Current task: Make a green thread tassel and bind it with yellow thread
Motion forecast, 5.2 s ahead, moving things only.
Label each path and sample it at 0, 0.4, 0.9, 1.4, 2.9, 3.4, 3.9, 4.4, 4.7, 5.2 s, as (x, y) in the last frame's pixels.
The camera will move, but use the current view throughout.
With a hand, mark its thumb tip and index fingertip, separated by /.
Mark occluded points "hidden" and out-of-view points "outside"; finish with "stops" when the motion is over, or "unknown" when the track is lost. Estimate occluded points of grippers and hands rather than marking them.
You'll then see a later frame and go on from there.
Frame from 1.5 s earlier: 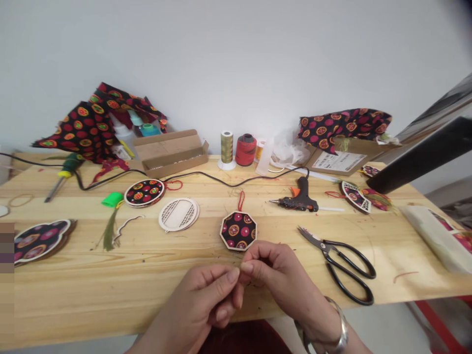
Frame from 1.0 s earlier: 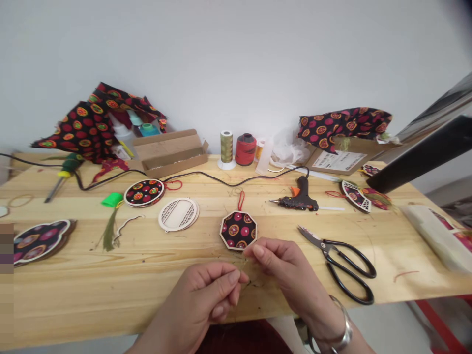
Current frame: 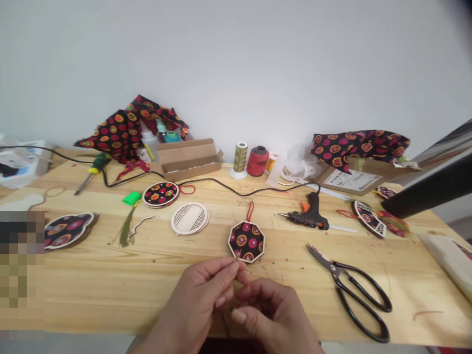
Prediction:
green thread bundle: (227, 317) (225, 315) (230, 303) (230, 305) (250, 283) (253, 288) (235, 297) (232, 274) (230, 271) (202, 250)
left hand: (239, 263)/(249, 280) (239, 260)/(249, 264) (241, 264)/(251, 275) (240, 264)/(250, 272) (248, 278)/(250, 315) (254, 289)/(256, 310) (238, 273)/(244, 278) (230, 263)/(239, 259) (230, 262)/(235, 259) (209, 250)/(204, 247)
right hand: (232, 312)/(232, 305) (233, 291)/(232, 296) (233, 285)/(230, 301) (233, 288)/(231, 305) (251, 275)/(256, 289) (251, 272)/(256, 287) (253, 261)/(241, 256) (233, 277)/(219, 279) (236, 278)/(233, 290) (262, 263)/(260, 275)

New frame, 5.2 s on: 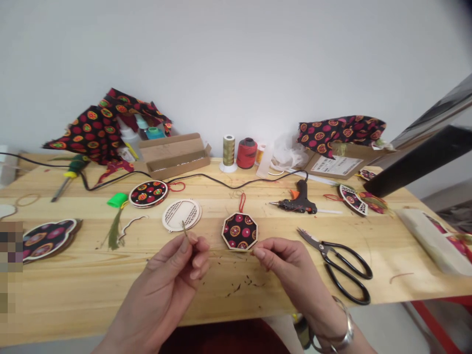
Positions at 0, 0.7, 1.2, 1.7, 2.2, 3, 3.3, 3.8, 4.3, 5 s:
green thread bundle: (193, 243) (241, 256) (234, 264) (235, 264) (221, 289) (222, 292) (221, 292) (221, 289) (220, 291) (197, 268)
black-handled scissors: (334, 259) (334, 259) (334, 259) (334, 259) (320, 246) (313, 287) (279, 303) (265, 288) (264, 287) (309, 290)
left hand: (200, 242)/(195, 240) (150, 224)/(154, 213) (237, 265)/(248, 248) (230, 271)/(244, 269) (226, 258)/(231, 263) (227, 258)/(234, 263) (229, 259)/(231, 271) (237, 264)/(245, 274) (234, 261)/(244, 274) (202, 249)/(208, 247)
right hand: (253, 249)/(253, 261) (251, 251)/(250, 265) (242, 264)/(243, 281) (246, 259)/(245, 269) (313, 238)/(312, 234) (315, 305)/(308, 296) (292, 338)/(287, 328) (259, 318)/(278, 310) (261, 315)/(271, 322) (318, 311)/(302, 298)

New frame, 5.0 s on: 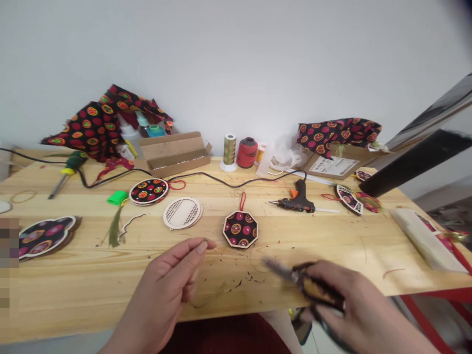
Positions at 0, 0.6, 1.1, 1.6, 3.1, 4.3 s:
green thread bundle: (201, 264) (201, 280) (220, 271) (228, 245) (230, 246) (228, 263)
black-handled scissors: (308, 285) (337, 244) stops
thin yellow thread: hidden (269, 272) (282, 250) (343, 160) (248, 223) (240, 235)
left hand: (205, 245)/(210, 244) (203, 262)/(209, 258) (223, 249)/(226, 249) (228, 217)/(229, 219) (241, 225)/(249, 229) (239, 234)/(243, 259)
right hand: (317, 304)/(302, 293) (300, 266)/(288, 262) (293, 248)/(290, 257) (353, 172)/(358, 190) (250, 219)/(250, 214) (240, 237)/(242, 227)

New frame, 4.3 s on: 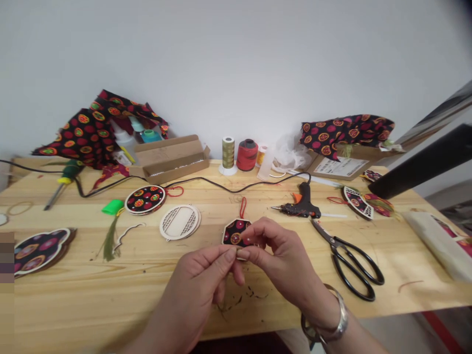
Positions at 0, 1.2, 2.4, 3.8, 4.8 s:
green thread bundle: (225, 285) (227, 287) (228, 284) (240, 267) (250, 256)
thin yellow thread: (239, 252) (238, 249) (241, 248) (244, 259) (255, 250)
left hand: (237, 250)/(242, 280) (232, 242)/(247, 263) (245, 259)/(251, 281) (248, 265)/(240, 298) (247, 259)/(256, 268)
right hand: (239, 253)/(241, 242) (246, 247)/(242, 255) (252, 237)/(242, 242) (242, 260)/(248, 262) (257, 240)/(259, 246)

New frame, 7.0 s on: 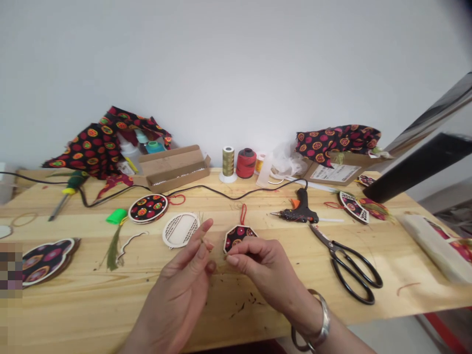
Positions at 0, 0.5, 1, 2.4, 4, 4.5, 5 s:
green thread bundle: (215, 254) (214, 249) (222, 249) (217, 288) (208, 306) (216, 292) (221, 281)
black-handled scissors: (343, 258) (343, 258) (343, 258) (343, 258) (341, 257) (351, 255) (272, 322)
thin yellow thread: (226, 256) (243, 243) (238, 244) (251, 236) hidden hidden hidden
left hand: (210, 241)/(211, 233) (194, 249)/(196, 234) (144, 246)/(152, 238) (224, 259)/(230, 272) (219, 257)/(225, 261) unknown
right hand: (227, 259)/(224, 264) (245, 241)/(244, 247) (237, 243)/(235, 253) (291, 220)/(278, 226) (350, 266)/(344, 252) (355, 262)/(354, 252) outside

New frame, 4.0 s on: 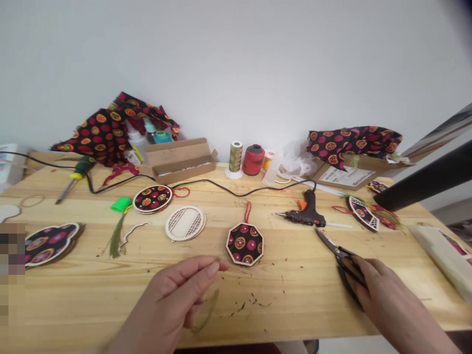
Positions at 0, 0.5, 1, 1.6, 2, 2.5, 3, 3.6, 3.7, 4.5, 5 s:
green thread bundle: (210, 305) (218, 290) (224, 279) (236, 294) (236, 294) (236, 295) (228, 281) (225, 280) (225, 279) (224, 275) (226, 271)
black-handled scissors: (347, 264) (359, 263) (275, 328) (267, 325) (266, 323) (265, 323) (270, 322) (348, 269) stops
thin yellow thread: hidden hidden hidden hidden hidden hidden hidden (267, 259) (267, 259) (270, 256) (261, 267)
right hand: (356, 275)/(350, 259) (364, 272)/(362, 260) outside outside/(263, 350) outside outside outside (344, 270)/(350, 275) (346, 271)/(350, 274) (279, 253)/(275, 261) (267, 265)/(263, 270)

